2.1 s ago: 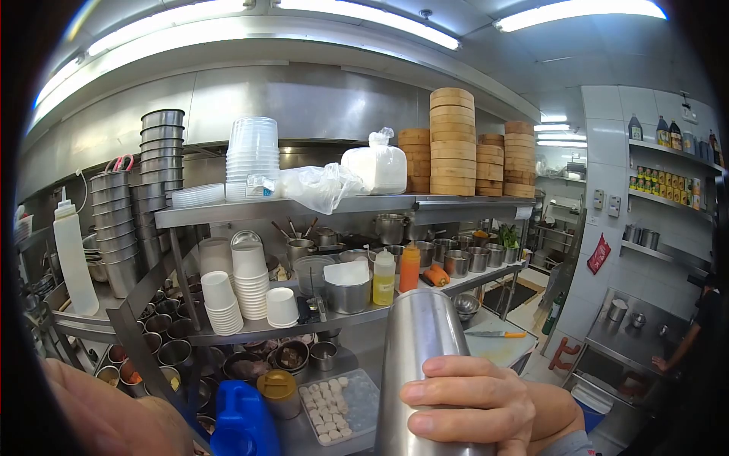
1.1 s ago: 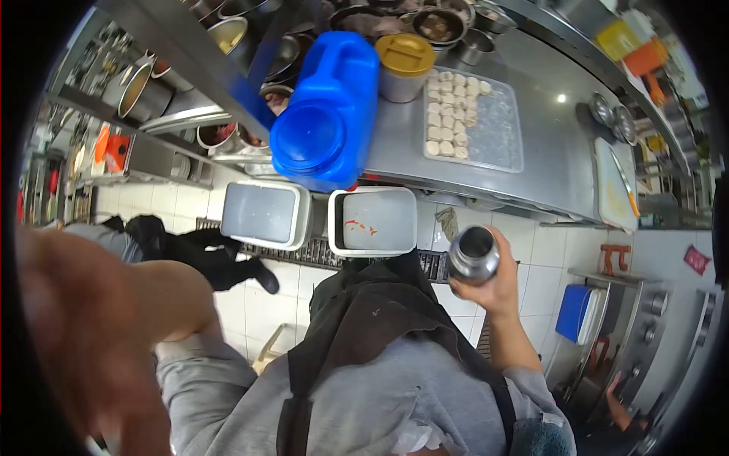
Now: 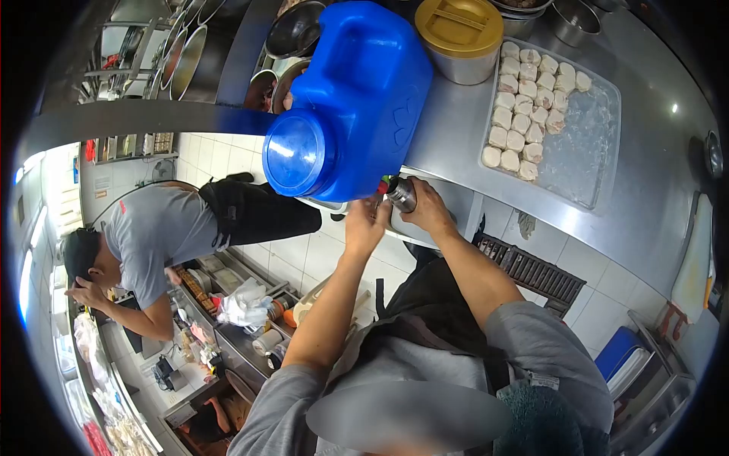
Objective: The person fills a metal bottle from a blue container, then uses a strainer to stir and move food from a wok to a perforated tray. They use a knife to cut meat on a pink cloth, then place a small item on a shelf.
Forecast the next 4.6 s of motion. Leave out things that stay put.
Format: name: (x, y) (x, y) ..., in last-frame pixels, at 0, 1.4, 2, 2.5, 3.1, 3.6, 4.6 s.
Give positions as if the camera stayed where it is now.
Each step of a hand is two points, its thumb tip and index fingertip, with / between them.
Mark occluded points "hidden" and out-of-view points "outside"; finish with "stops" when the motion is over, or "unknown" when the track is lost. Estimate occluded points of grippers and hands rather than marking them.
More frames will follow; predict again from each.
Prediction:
left hand: (377, 195)/(375, 198) (353, 280)/(351, 281) (352, 282)/(349, 282) (354, 274)/(353, 275) (369, 251)/(367, 249) (373, 247)/(371, 246) (384, 218)/(385, 215)

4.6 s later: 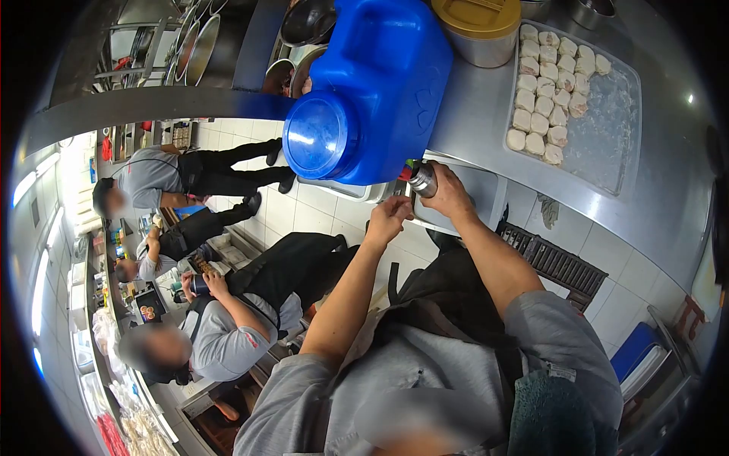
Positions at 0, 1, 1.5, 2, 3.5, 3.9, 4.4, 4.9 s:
stainless steel bottle: hidden (425, 179) (445, 196) (456, 233) (246, 183) (215, 154) (199, 129) (197, 82)
left hand: (408, 204)/(409, 201) (396, 176)/(409, 185) (404, 204)/(403, 191) (406, 181)/(391, 171) (292, 218)/(295, 220) (249, 170)/(252, 169) (238, 168)/(242, 168) (235, 112)/(240, 110)

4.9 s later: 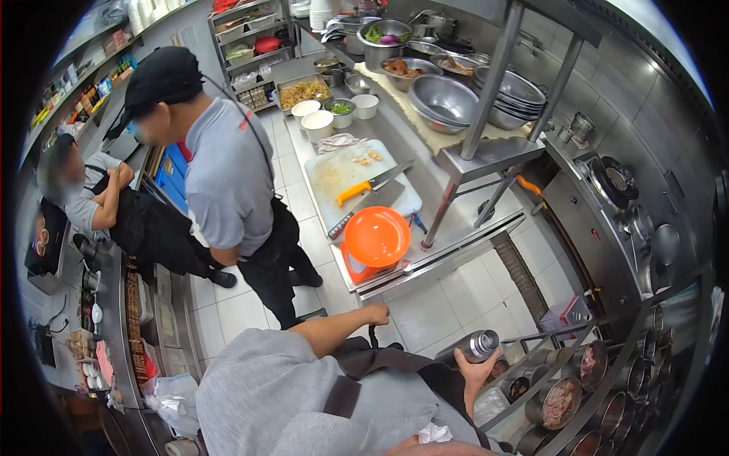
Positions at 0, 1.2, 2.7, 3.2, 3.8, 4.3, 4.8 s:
stainless steel bottle: (469, 350) (557, 257) (569, 202) (564, 197) (554, 179) (560, 136) (547, 111)
dark bottle cap: (485, 211) (484, 207) (585, 176) (584, 171) (562, 157) (565, 123) (551, 99)
left hand: (384, 326)/(384, 320) (496, 207)/(491, 200) (581, 188)/(578, 176) (579, 178)/(579, 170) (560, 166)/(556, 163) (565, 134)/(558, 124) (551, 106)/(542, 99)
right hand: (457, 353)/(491, 338) (548, 256)/(564, 253) (566, 206)/(567, 193) (560, 203)/(560, 185) (552, 182)/(550, 170) (561, 142)/(555, 131) (549, 117)/(545, 109)

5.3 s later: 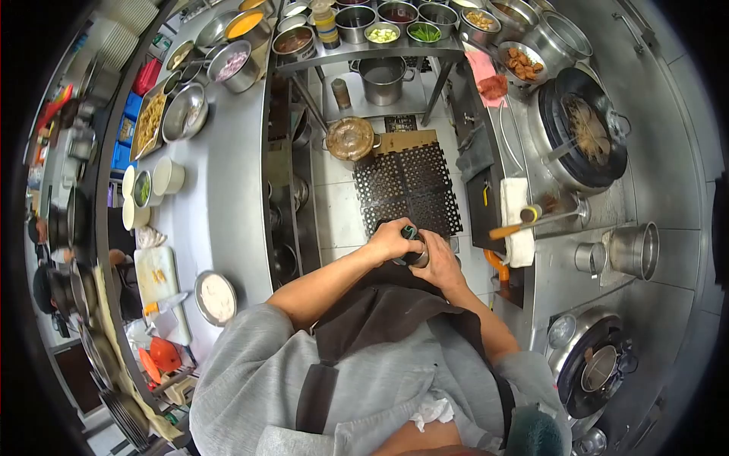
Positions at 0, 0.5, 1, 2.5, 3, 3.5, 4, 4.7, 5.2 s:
stainless steel bottle: (413, 253) (406, 128) (367, 94) hidden hidden hidden hidden hidden hidden
dark bottle cap: (409, 233) (383, 119) (353, 86) hidden hidden hidden hidden hidden hidden
long-handled wire mesh strainer: (584, 131) (584, 131) (584, 131) (597, 132) (599, 129) (599, 113) (600, 101) (632, 154) (605, 115)
batch of battered meat pieces: (588, 128) (588, 128) (588, 128) (588, 128) (581, 109) (581, 102) (586, 104) (600, 118) (587, 96)
left hand: (421, 248)/(414, 233) (396, 125)/(383, 115) (363, 88)/(351, 86) (341, 119)/(343, 115) (346, 146)/(346, 147) (385, 127)/(383, 125) (396, 134)/(397, 136) (388, 134)/(388, 132) (389, 134)/(385, 133)
right hand: (414, 266)/(423, 230) (607, 86)/(600, 61) (462, 62)/(463, 57) (576, 169)/(582, 169) (571, 148)/(571, 147) (580, 179)/(581, 173) (586, 182)/(591, 174) (601, 195)/(608, 192) (587, 159)/(588, 155)

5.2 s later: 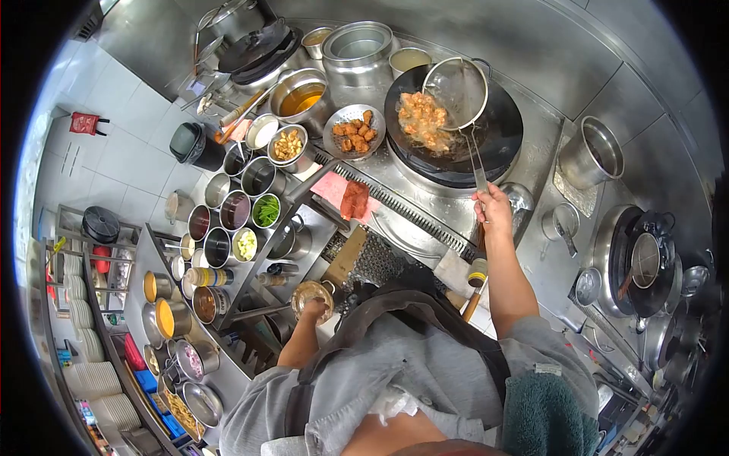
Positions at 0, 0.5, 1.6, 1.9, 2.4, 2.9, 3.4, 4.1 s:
long-handled wire mesh strainer: (456, 93) (440, 73) (481, 73) (499, 104) (449, 90) (454, 76) (488, 105) (527, 82)
batch of battered meat pieces: (424, 120) (440, 130) (456, 127) (456, 127) (428, 122) (436, 131) (439, 128) (453, 129)
right hand: (479, 192)/(476, 187) (490, 198)/(486, 183) (521, 194)/(524, 177) (514, 204)/(514, 196) (482, 191)/(478, 185) (504, 201)/(501, 186) (499, 192)/(496, 189) (541, 194)/(541, 184)

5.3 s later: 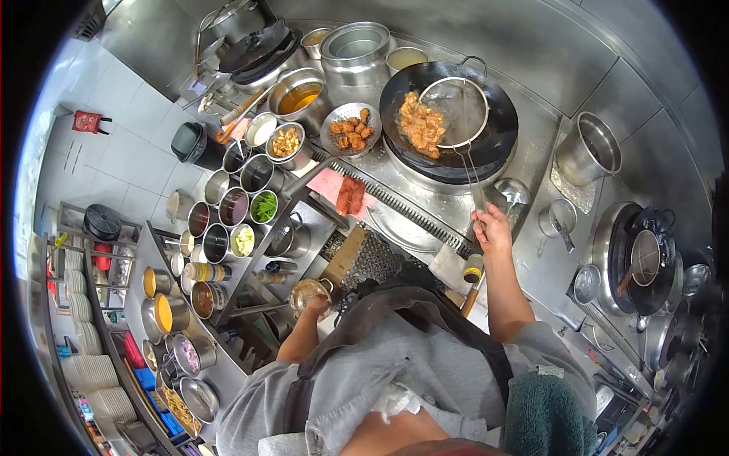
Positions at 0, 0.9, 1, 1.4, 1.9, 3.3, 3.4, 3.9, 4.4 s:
long-handled wire mesh strainer: (453, 112) (421, 79) (422, 78) (444, 123) (506, 87) (403, 88) (405, 87) (439, 84) (435, 104)
perforated metal skimmer with fried pieces: (351, 130) (351, 130) (351, 130) (351, 130) (351, 130) (331, 126) (329, 128) (315, 113) (357, 80)
left hand: (331, 302)/(328, 302) (334, 301)/(332, 298) (334, 308)/(332, 305) (331, 307)/(330, 306) (316, 271)/(317, 266) (310, 183)/(312, 183) (308, 188)/(309, 187) (286, 197)/(289, 192) (307, 153)/(309, 149)
right hand: (479, 212)/(476, 203) (482, 211)/(479, 195) (483, 211)/(480, 194) (516, 242)/(514, 224) (528, 213)/(532, 198) (444, 213)/(448, 199) (447, 206)/(452, 191) (461, 210)/(469, 194) (451, 226)/(454, 212)

